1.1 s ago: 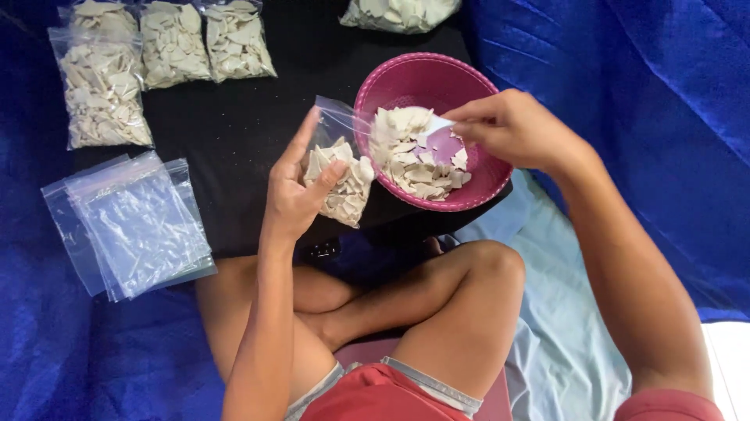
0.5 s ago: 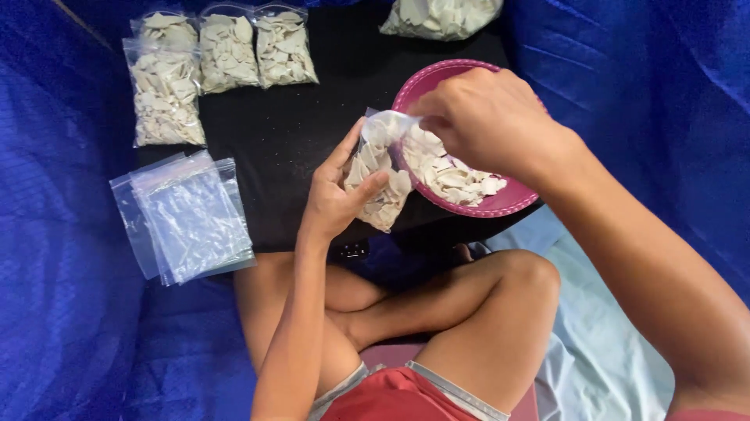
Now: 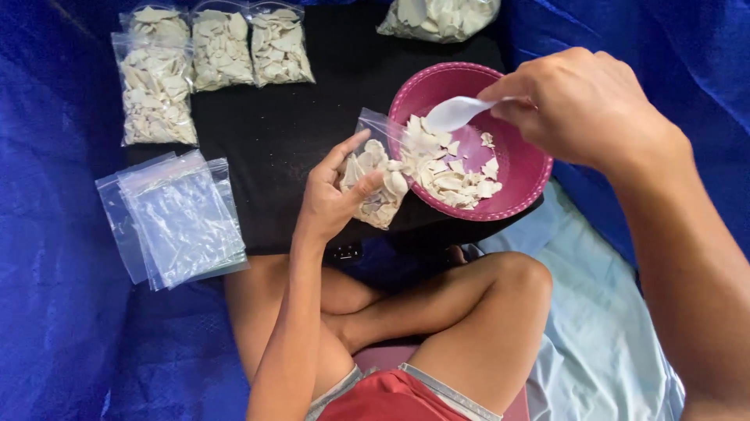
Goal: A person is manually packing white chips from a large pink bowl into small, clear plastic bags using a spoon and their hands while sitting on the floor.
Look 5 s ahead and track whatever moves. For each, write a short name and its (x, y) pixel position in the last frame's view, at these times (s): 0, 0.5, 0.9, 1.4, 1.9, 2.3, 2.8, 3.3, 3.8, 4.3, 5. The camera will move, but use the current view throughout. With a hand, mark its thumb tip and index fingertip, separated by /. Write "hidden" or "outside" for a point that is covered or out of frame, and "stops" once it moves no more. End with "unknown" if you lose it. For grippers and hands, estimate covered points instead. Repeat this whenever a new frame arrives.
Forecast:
clear zip bag partly filled with white chips: (377, 173) (375, 172) (375, 174) (378, 174) (378, 172) (377, 174) (377, 174) (375, 171) (364, 178) (367, 185) (378, 171)
white plastic spoon: (473, 108) (458, 140) (461, 113) (440, 128) (482, 124) (456, 133) (419, 127) (413, 111) (440, 136) (466, 160) (466, 160)
left hand: (382, 181)/(368, 136) (371, 168)/(363, 133) (372, 172)/(355, 126) (377, 175)/(362, 131) (373, 172)/(363, 136) (373, 169)/(361, 134) (373, 172)/(360, 133) (374, 173)/(362, 138) (372, 171)/(353, 129) (373, 173)/(348, 127) (381, 176)/(364, 132)
right hand: (513, 112)/(496, 102) (468, 147)/(455, 144) (486, 127)/(466, 113) (478, 125)/(453, 117) (505, 138)/(491, 120) (473, 147)/(456, 136) (446, 134)/(425, 115) (454, 118)/(433, 97) (369, 166)/(349, 149) (364, 164)/(355, 161) (398, 125)/(383, 125)

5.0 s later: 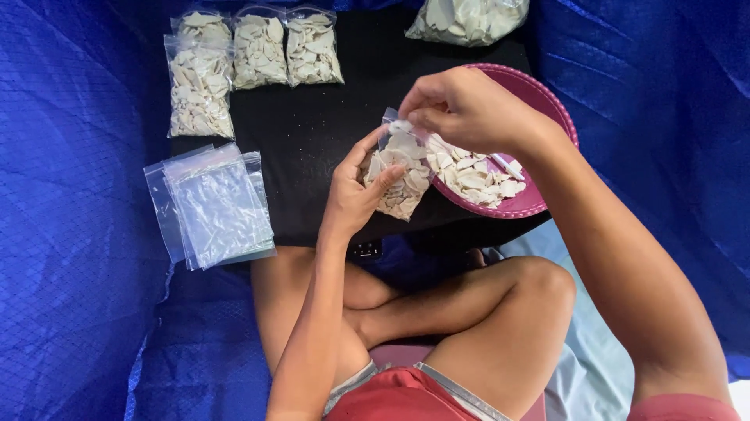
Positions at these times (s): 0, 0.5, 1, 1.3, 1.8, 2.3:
white plastic spoon: (495, 159) (495, 159) (495, 159) (481, 139) (511, 127) (533, 177)
right hand: (423, 122)/(408, 122) (418, 142)/(382, 101) (494, 129)/(481, 122) (486, 154)/(486, 155) (508, 143)/(501, 139) (526, 185)/(525, 186)

